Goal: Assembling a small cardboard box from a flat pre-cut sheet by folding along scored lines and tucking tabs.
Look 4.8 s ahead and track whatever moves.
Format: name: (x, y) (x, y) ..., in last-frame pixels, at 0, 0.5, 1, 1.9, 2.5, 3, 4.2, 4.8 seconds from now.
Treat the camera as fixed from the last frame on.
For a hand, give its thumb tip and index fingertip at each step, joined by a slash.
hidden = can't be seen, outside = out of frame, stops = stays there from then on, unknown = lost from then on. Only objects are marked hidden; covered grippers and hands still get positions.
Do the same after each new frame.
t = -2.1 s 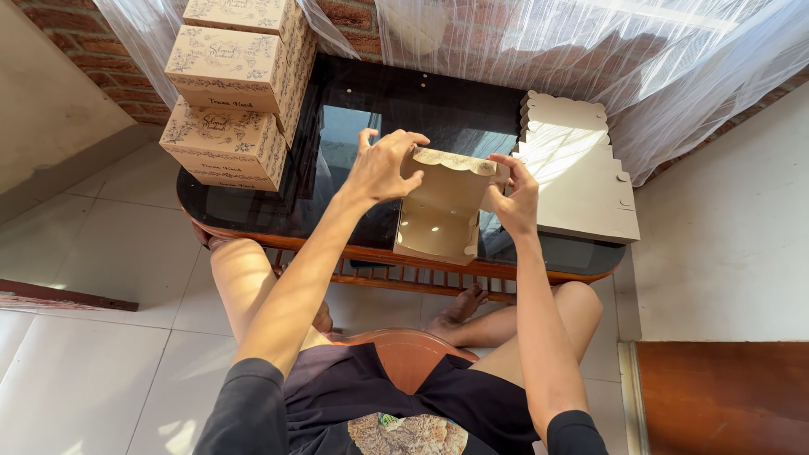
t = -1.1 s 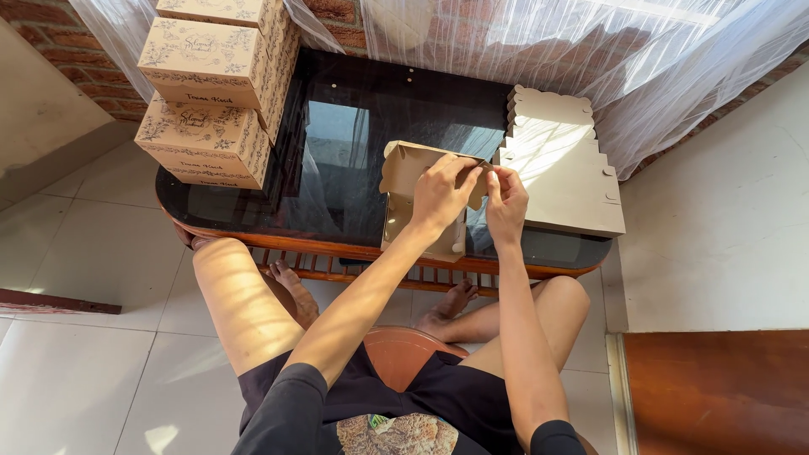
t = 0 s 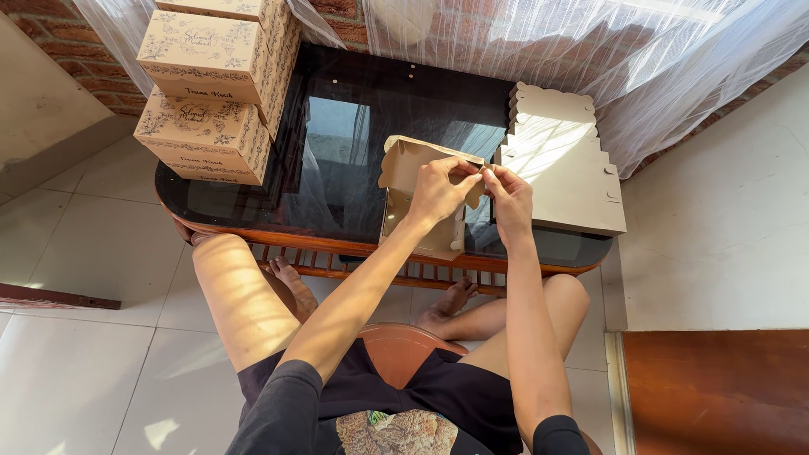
left hand: (478, 178)/(481, 172) (478, 173)/(481, 167) (478, 173)/(479, 170) (457, 167)/(464, 166) (388, 149)/(389, 145) (390, 152)/(392, 151) (392, 156)/(394, 157) (394, 158)/(397, 159)
right hand: (485, 171)/(481, 169) (491, 173)/(487, 169) (486, 171)/(486, 166) (483, 172)/(489, 161) (407, 168)/(420, 154) (396, 152)/(391, 153) (393, 152)/(391, 159) (399, 154)/(392, 161)

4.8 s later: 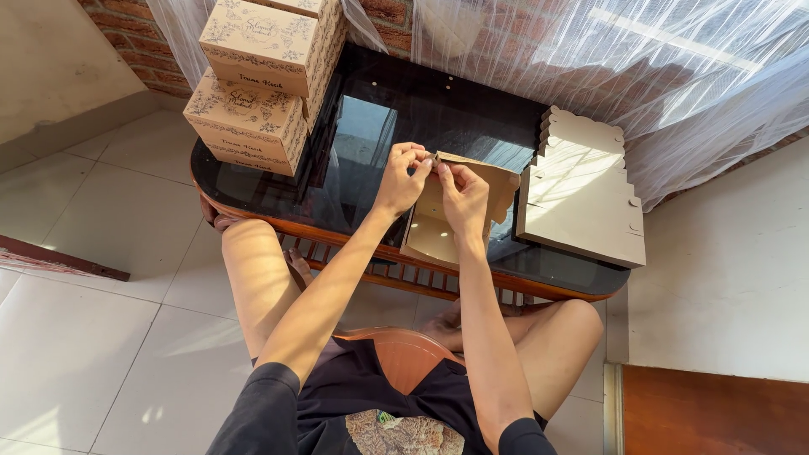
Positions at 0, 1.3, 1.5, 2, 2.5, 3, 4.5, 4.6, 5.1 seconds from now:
left hand: (431, 164)/(433, 166) (440, 165)/(436, 169) (442, 164)/(437, 169) (438, 167)/(435, 167) (440, 173)/(445, 171) (415, 233)/(429, 224) (434, 241)/(425, 224) (430, 240)/(430, 222) (425, 242)/(429, 225)
right hand: (441, 162)/(433, 168) (446, 169)/(443, 170) (447, 168)/(443, 168) (511, 195)/(538, 179) (525, 207)/(526, 181) (501, 252)/(499, 233) (484, 256)/(498, 239) (485, 258)/(499, 241) (489, 261)/(494, 245)

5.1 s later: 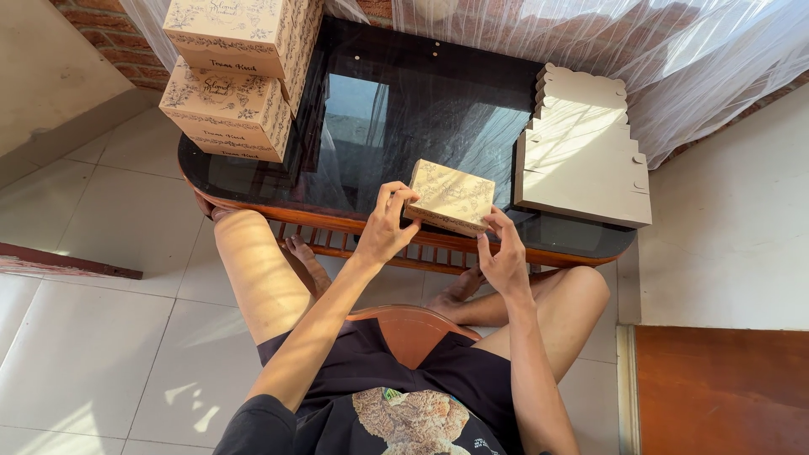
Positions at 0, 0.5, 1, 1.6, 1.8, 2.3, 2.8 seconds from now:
small printed cardboard box: (450, 198) (450, 198) (453, 200) (452, 198) (446, 198) (254, 97) (212, 80)
left hand: (416, 219)/(417, 202) (423, 202)/(415, 201) (429, 205)/(445, 175) (427, 204)/(415, 166) (428, 206)/(409, 174) (211, 103)/(180, 68) (168, 71)/(154, 53)
right hand: (482, 233)/(486, 216) (469, 219)/(487, 211) (449, 236)/(448, 180) (461, 213)/(499, 181) (467, 211)/(492, 189) (293, 125)/(310, 79) (235, 95)/(285, 39)

